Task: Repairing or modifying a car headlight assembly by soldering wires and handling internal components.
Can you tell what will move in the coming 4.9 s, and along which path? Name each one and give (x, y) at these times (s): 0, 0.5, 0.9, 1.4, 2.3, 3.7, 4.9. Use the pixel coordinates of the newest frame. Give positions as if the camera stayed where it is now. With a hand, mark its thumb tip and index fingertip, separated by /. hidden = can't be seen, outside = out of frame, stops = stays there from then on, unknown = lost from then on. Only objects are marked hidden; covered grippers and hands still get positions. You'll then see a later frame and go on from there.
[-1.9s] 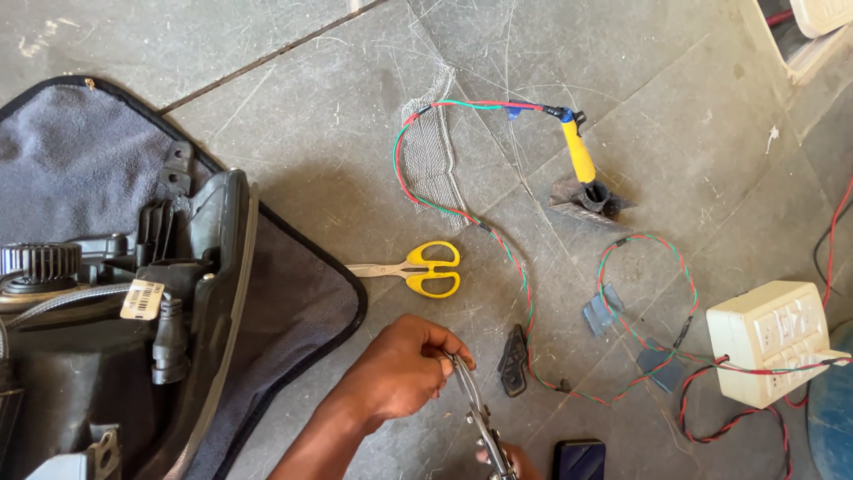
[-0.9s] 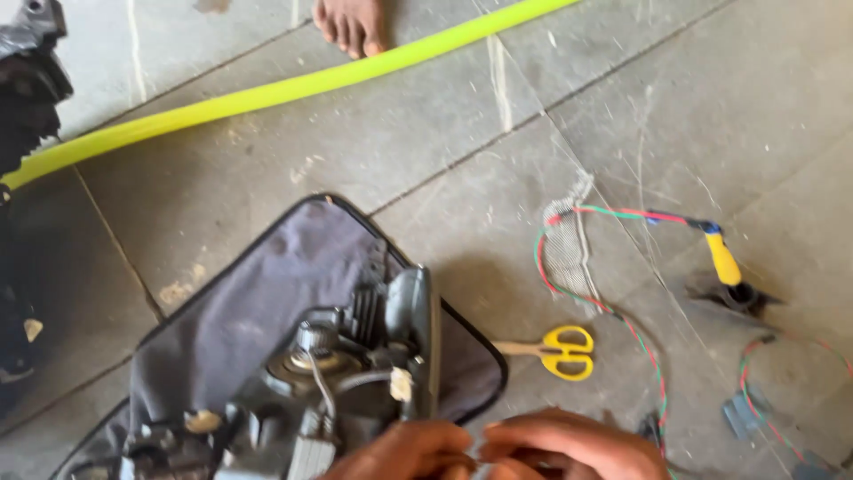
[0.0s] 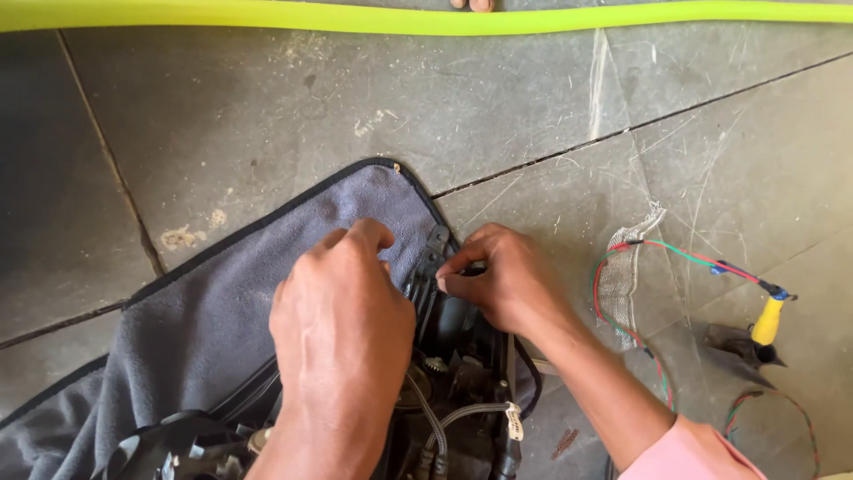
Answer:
yellow soldering iron: (766, 324) (766, 324) (766, 324) (766, 324) (830, 325) (507, 316) (489, 367)
small piece of wire mesh: (439, 283) (443, 283) (444, 281) (433, 287) (414, 296) stops
left hand: (377, 271)/(377, 235) (371, 275)/(376, 230) (373, 287)/(381, 230) (382, 270)/(382, 237) (308, 445)/(271, 409) (293, 479)/(278, 434) (288, 464)/(275, 428)
right hand: (444, 285)/(448, 271) (447, 288)/(449, 272) (445, 285)/(448, 270) (657, 312)/(667, 304) outside/(832, 317) (474, 312)/(479, 297) (448, 342)/(468, 352)

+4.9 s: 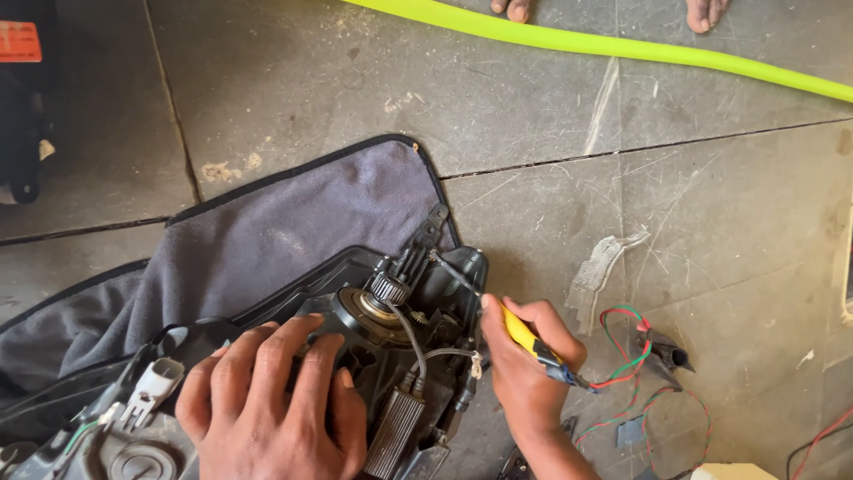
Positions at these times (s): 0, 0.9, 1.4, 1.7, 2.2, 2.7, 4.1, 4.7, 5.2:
left hand: (337, 374)/(329, 341) (336, 373)/(329, 350) (339, 375)/(328, 354) (338, 378)/(327, 358) (339, 374)/(330, 344) (338, 372)/(330, 346) (342, 369)/(333, 345) (344, 367)/(336, 341) (343, 366)/(336, 338)

